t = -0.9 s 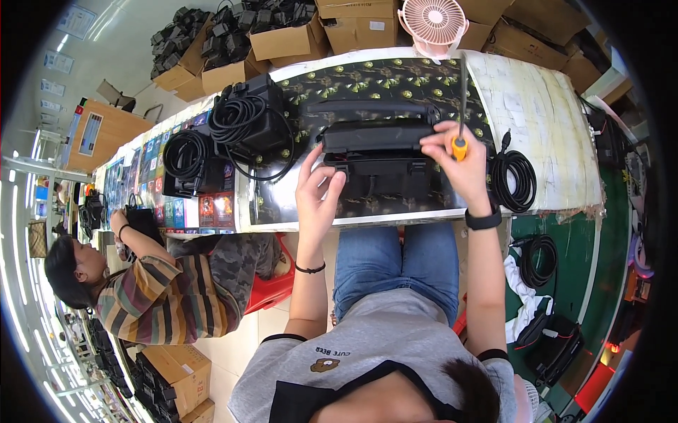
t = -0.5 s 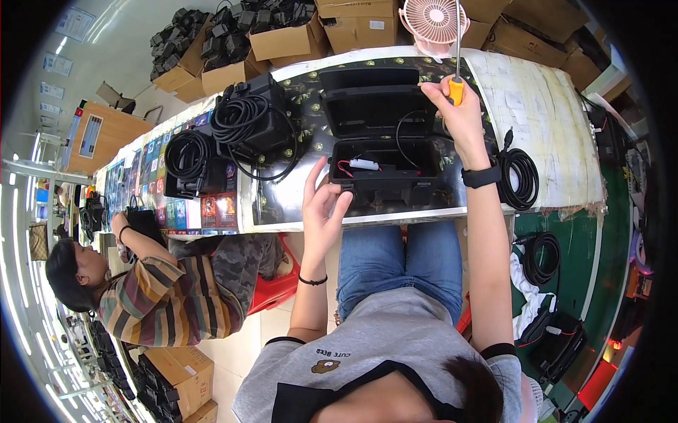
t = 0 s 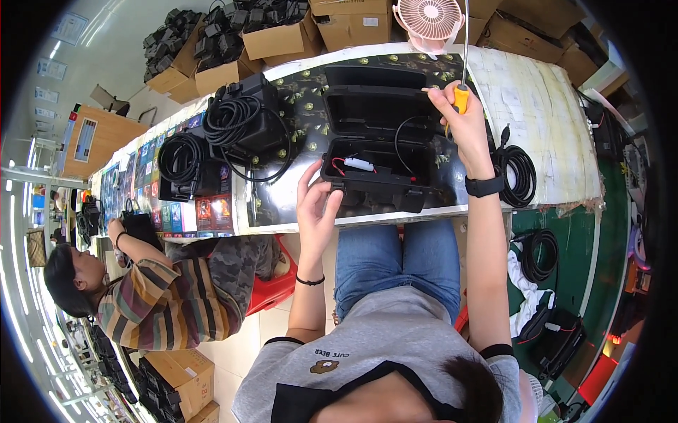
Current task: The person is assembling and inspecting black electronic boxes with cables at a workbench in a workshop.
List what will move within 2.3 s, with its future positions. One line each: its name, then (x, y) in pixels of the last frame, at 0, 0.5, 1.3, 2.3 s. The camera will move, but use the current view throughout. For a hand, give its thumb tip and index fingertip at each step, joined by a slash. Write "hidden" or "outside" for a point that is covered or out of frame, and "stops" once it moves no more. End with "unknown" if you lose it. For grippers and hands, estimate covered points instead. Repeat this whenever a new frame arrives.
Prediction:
yellow-handled screwdriver: (464, 72) (471, 120) (459, 147) (446, 117)
left hand: (339, 192)/(338, 189) (338, 194)/(336, 190) (361, 201)/(334, 165) (353, 175)/(338, 155)
right hand: (431, 90)/(450, 102) (436, 141)/(452, 148) (429, 168)/(442, 176) (419, 137)/(426, 132)

